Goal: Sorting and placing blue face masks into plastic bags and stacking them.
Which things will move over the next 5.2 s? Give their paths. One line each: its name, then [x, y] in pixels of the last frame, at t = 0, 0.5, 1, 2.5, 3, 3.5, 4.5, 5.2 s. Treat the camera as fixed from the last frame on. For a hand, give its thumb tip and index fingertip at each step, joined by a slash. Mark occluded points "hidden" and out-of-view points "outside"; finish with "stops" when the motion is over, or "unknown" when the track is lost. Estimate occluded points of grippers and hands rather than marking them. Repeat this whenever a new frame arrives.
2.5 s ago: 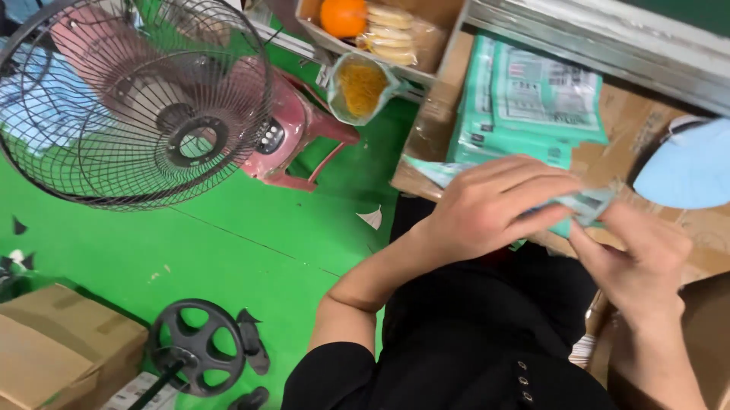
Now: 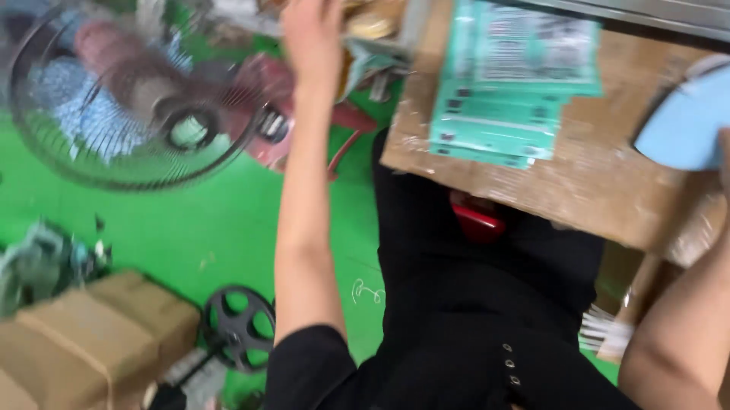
small pile of blue face masks: hidden hidden [674, 109] hidden hidden outside hidden hidden
stack of blue face masks: hidden hidden hidden outside outside outside [700, 126] [722, 125]
left hand: outside [251, 38]/[246, 31] outside outside outside outside [638, 148]/[637, 104] [664, 142]/[697, 68]

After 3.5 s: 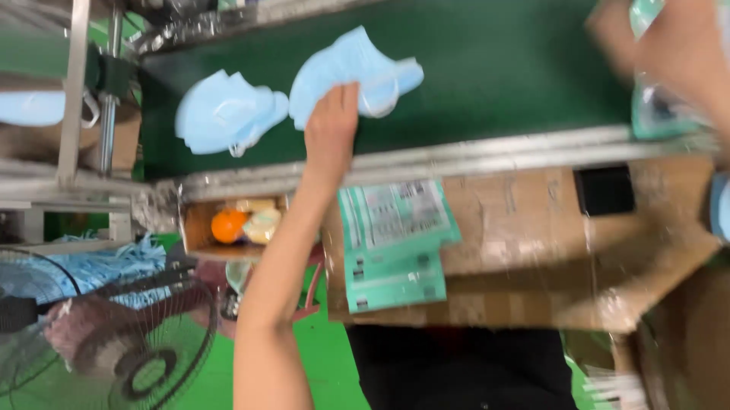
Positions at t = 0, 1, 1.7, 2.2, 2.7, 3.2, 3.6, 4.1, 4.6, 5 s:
stack of blue face masks: [351, 77] [553, 260] [553, 276] [474, 257] [448, 283] [476, 315] [441, 278] [490, 336] [539, 392] outside
green printed plastic bag: [405, 216] [405, 216] [405, 216] [390, 209] [398, 228] [440, 265] [372, 239] [459, 304] [512, 366] [510, 370]
left hand: [348, 107]/[356, 79] [525, 275]/[508, 235] [513, 308]/[493, 262] [388, 249]/[398, 246] [405, 266]/[401, 268] [407, 329]/[355, 300] [420, 297]/[408, 277] [501, 390]/[511, 385] [497, 391]/[512, 387] [444, 375]/[445, 362]
right hand: [605, 52]/outside [540, 305]/[600, 236] [571, 275]/[578, 252] [489, 250]/[481, 226] [459, 278]/[463, 269] [479, 301]/[492, 291] [477, 314]/[471, 293] [549, 355]/[559, 327] [583, 402]/[594, 396] [616, 376]/[613, 378]

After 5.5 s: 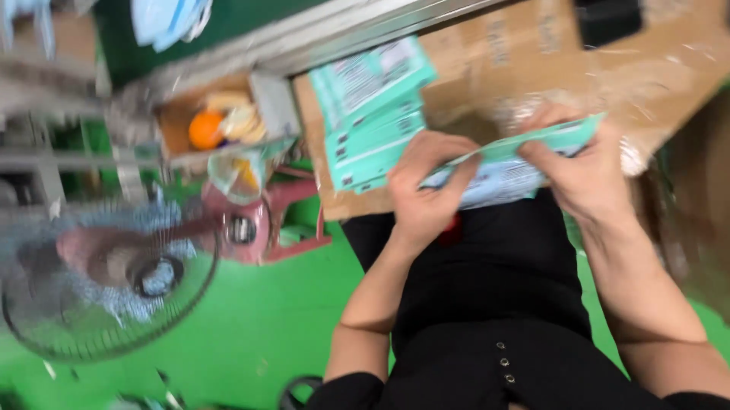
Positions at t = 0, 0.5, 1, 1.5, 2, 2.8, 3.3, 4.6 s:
stack of empty green plastic bags: [371, 120] [381, 121] [375, 116] [382, 114] [377, 110] [341, 117] stops
stack of blue face masks: [169, 20] hidden hidden hidden hidden outside [546, 84] [525, 79]
green printed plastic bag: [371, 77] [371, 77] [358, 85] [363, 79] [364, 74] [352, 67] stops
left hand: [473, 158]/[469, 154] [318, 120]/[311, 108] [321, 119]/[321, 107] [332, 121]/[330, 115] [327, 126]/[350, 109] outside [487, 88]/[515, 55] [452, 122]/[432, 78]
right hand: [524, 149]/[531, 140] [476, 36]/[473, 27] [397, 102]/[404, 64] [402, 83]/[416, 61] [406, 67]/[410, 51] [443, 65]/[425, 61] [511, 85]/[521, 43] [558, 91]/[574, 59]

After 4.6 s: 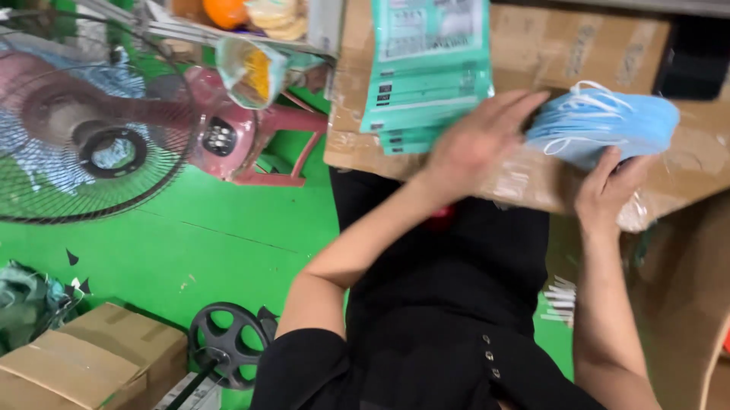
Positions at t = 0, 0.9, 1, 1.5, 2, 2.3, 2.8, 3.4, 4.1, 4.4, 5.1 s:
stack of blue face masks: [602, 123] [439, 89] [433, 98] [523, 102] [516, 78] [528, 43] [557, 100] [609, 203] [546, 153] [610, 97] outside
green printed plastic bag: [431, 28] [404, 50] [402, 47] [526, 42] [461, 42] [512, 52] [594, 142] [556, 178] [554, 145] [661, 183] outside
left hand: [520, 139]/[528, 87] [446, 80]/[450, 49] [448, 83]/[449, 60] [469, 122]/[446, 88] [482, 115]/[476, 101] [529, 199]/[539, 199] [519, 180]/[538, 155] [460, 148]/[465, 134] [511, 138]/[509, 124] [526, 168]/[541, 146] [397, 101]/[372, 48]
right hand: [617, 146]/[646, 121] [494, 78]/[508, 57] [492, 85]/[499, 71] [558, 90]/[569, 88] [521, 134]/[521, 116] [545, 121]/[542, 107] [575, 157]/[587, 138] [573, 139]/[582, 131] [562, 150]/[570, 145] [568, 180]/[580, 153] outside

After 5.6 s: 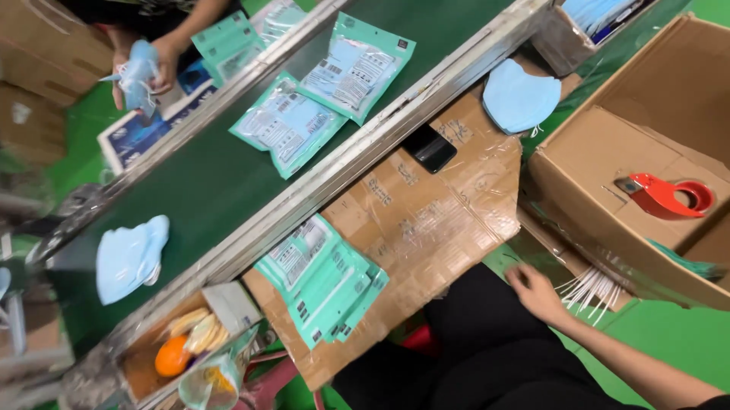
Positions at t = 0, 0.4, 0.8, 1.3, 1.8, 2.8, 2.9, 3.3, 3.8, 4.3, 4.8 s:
stack of blue face masks: [131, 259] [131, 259] [131, 259] [131, 259] hidden hidden hidden [428, 240] [428, 245] [441, 243] [459, 243]
right hand: [510, 270]/[508, 268] [515, 301]/[513, 304] [503, 305]/[503, 307] [507, 286]/[502, 280] [454, 266]/[447, 261] [432, 261]/[427, 260] [431, 261]/[425, 259] [423, 245]/[407, 216] [442, 256]/[433, 197] [451, 263]/[446, 200] [452, 268]/[455, 204]

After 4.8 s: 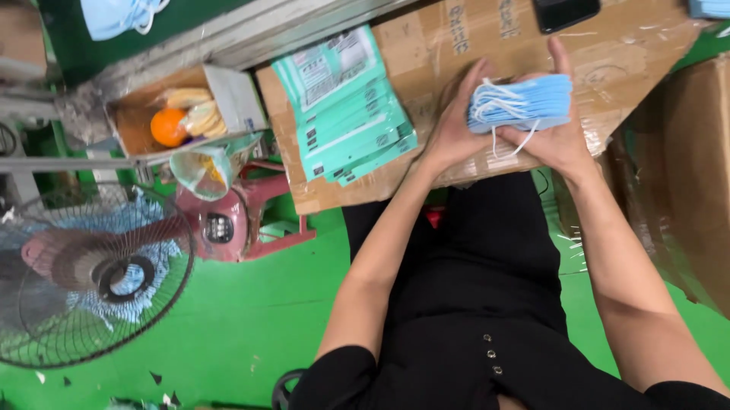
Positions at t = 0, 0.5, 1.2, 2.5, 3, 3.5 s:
stack of blue face masks: [521, 105] [499, 72] [342, 106] [419, 56] [390, 121] [353, 131]
green printed plastic bag: [331, 68] [312, 78] [262, 98] [364, 56] [348, 123] [294, 122]
left hand: [507, 134]/[480, 54] [341, 92]/[341, 80] [313, 106]/[310, 94] [389, 111]/[381, 99] [353, 144]/[343, 119] [262, 148]/[252, 142]
right hand: [497, 131]/[559, 42] [518, 70]/[511, 52] [348, 91]/[352, 76] [416, 119]/[409, 104] [439, 123]/[443, 111] [386, 96]/[391, 85]

